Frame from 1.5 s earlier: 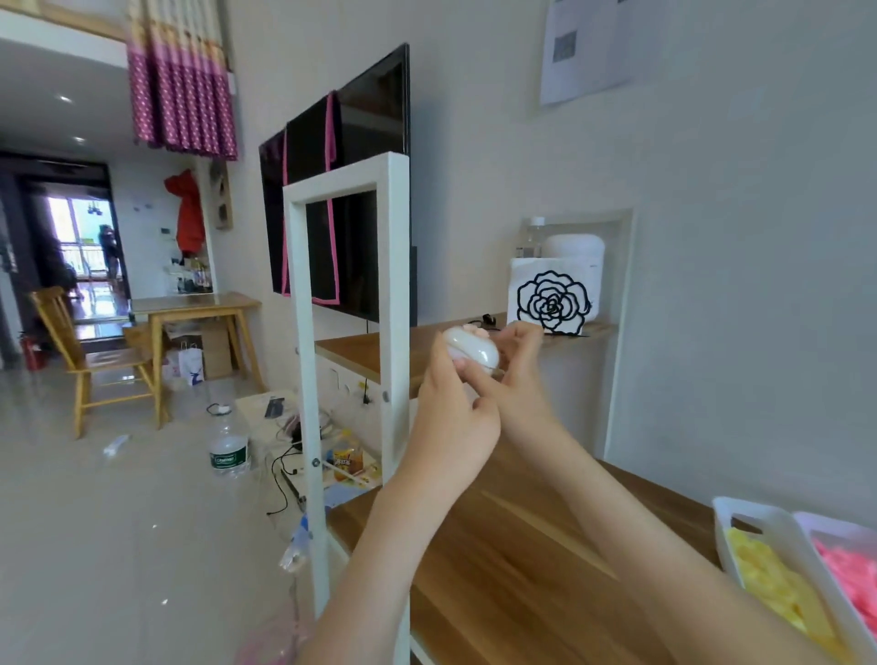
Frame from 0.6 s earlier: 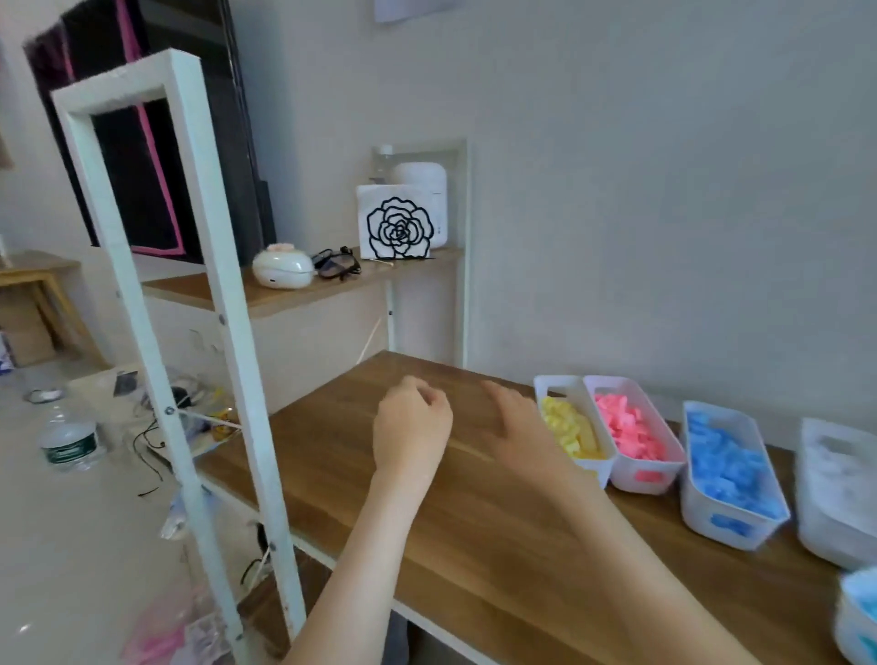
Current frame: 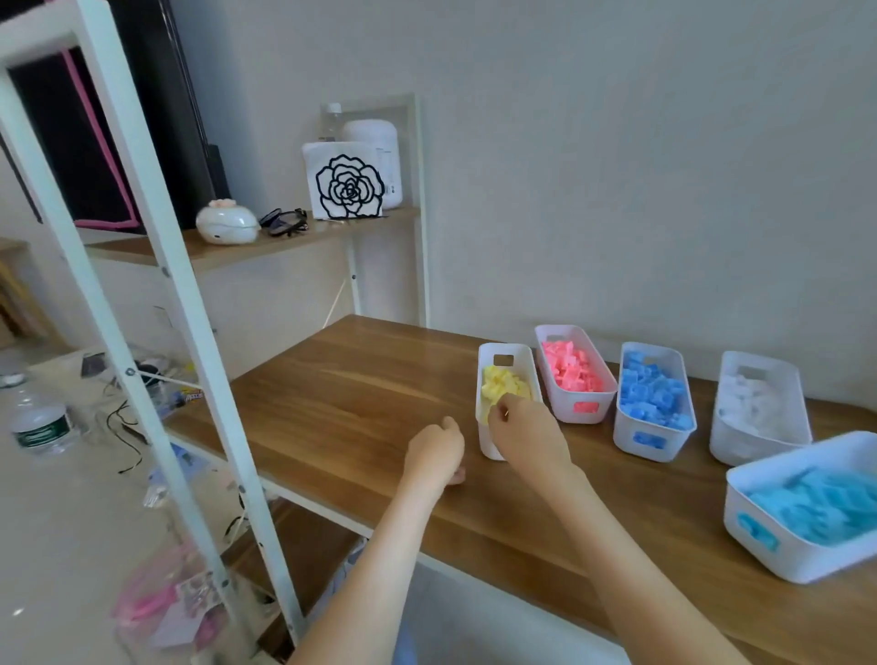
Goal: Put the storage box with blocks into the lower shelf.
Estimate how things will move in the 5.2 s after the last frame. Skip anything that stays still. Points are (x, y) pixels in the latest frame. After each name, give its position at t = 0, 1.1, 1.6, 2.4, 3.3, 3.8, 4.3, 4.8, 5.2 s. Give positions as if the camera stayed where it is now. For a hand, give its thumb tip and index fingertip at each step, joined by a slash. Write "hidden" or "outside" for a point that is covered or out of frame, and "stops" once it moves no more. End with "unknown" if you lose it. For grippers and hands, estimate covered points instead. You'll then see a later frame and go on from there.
white storage box with yellow blocks: (506, 391) (326, 533) (155, 628) (211, 577) (273, 523) (271, 521) (267, 517) (277, 520) (277, 520)
left hand: (446, 422)/(456, 449) (265, 529)/(261, 553) (63, 657)/outside (181, 614)/(150, 620) (226, 562)/(225, 559) (229, 567)/(235, 559) (233, 550)/(234, 542) (227, 575)/(240, 578) (266, 590)/(271, 588)
right hand: (501, 405)/(500, 424) (341, 493)/(334, 465) (173, 583)/(175, 556) (214, 572)/(234, 532) (229, 583)/(234, 559) (237, 577)/(260, 537) (236, 581)/(248, 535) (211, 593)/(215, 553) (266, 595)/(250, 595)

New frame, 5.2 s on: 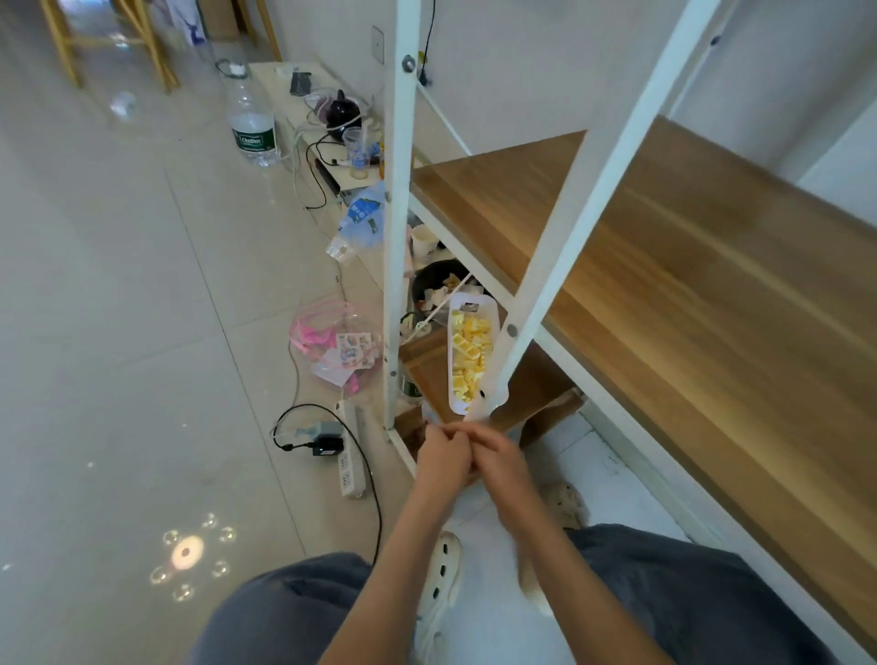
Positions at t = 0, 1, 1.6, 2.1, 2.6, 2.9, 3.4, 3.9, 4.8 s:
white storage box with pink blocks: hidden hidden outside outside outside outside (629, 360) (364, 395) (392, 385)
left hand: (459, 433)/(460, 430) (494, 441)/(452, 435) (534, 457)/(528, 462) (832, 489)/(795, 479) outside outside (840, 499)/(773, 424) (309, 457)/(353, 404) (359, 392)/(341, 355)

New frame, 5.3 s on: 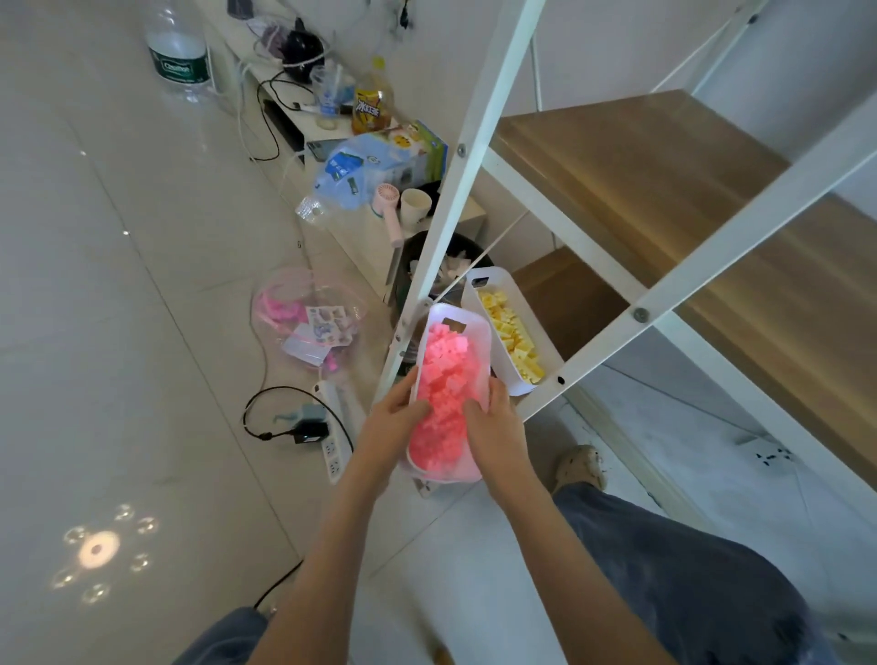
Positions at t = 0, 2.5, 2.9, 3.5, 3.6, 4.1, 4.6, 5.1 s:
white storage box with pink blocks: (447, 394) (544, 305) (551, 321) stops
right hand: (467, 396)/(477, 374) (505, 308)/(513, 317) unknown

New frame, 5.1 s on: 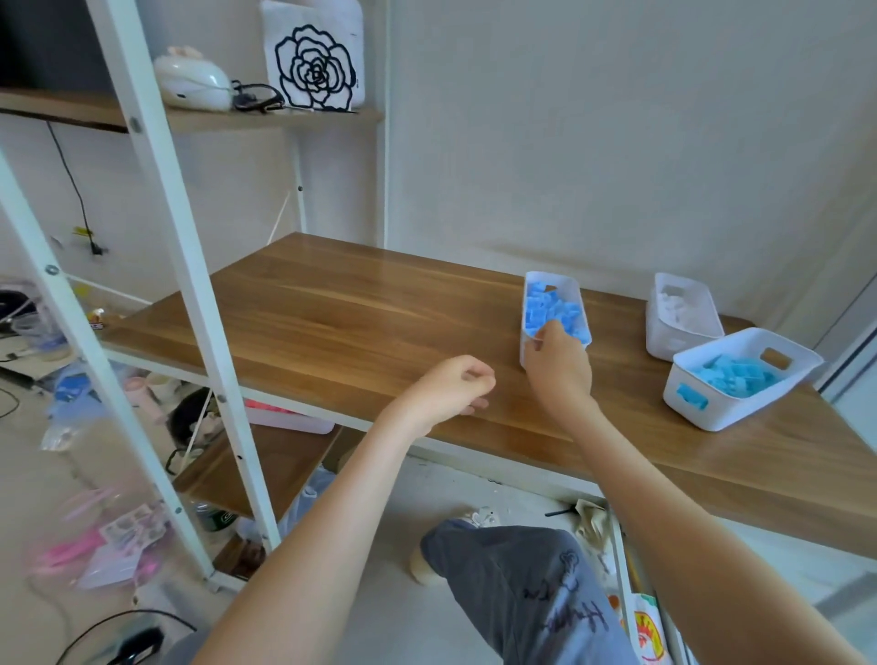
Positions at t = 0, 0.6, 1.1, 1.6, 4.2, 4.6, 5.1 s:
white storage box with blue blocks: (554, 317) (451, 340) (380, 358) (250, 440) (266, 437) (275, 421) (281, 420)
left hand: (491, 375)/(497, 374) (423, 343)/(407, 328) (366, 363)/(345, 336) (226, 443)/(238, 417) (231, 467)/(238, 452) (248, 447)/(258, 433) (224, 440)/(228, 439)
right hand: (538, 337)/(547, 335) (456, 366)/(473, 375) (407, 412)/(411, 412) (317, 476)/(308, 484) (236, 480)/(256, 447) (261, 457)/(270, 431) (232, 472)/(250, 454)

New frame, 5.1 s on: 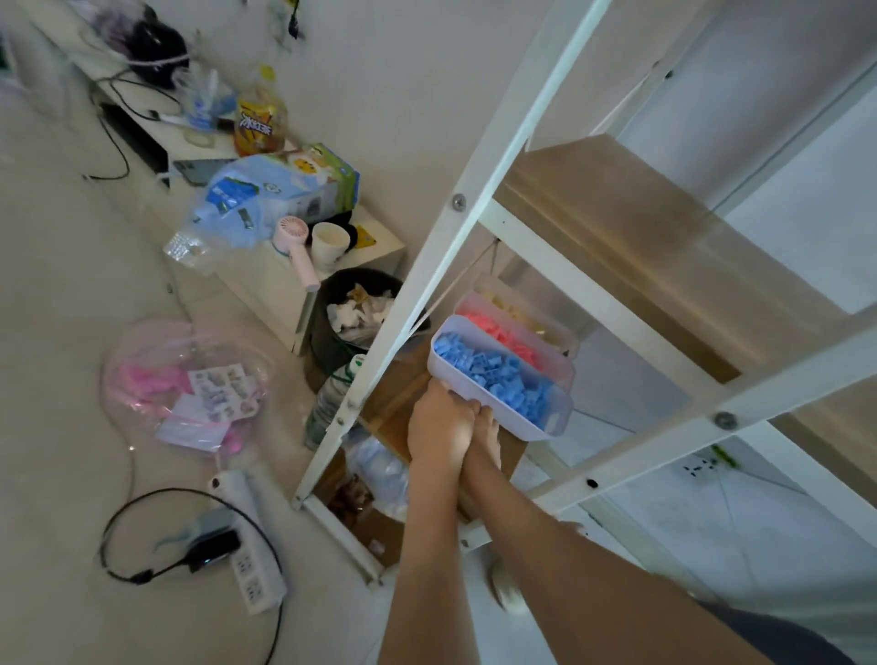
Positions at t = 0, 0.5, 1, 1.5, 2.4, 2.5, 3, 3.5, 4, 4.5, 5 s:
white storage box with turquoise blocks: outside outside outside outside outside outside outside outside outside outside (431, 491)
left hand: (461, 391)/(453, 386) (501, 445)/(507, 439) outside outside outside outside outside outside unknown
right hand: (433, 427)/(451, 408) (538, 445)/(505, 435) outside outside outside outside outside outside outside outside (520, 498)/(510, 450)

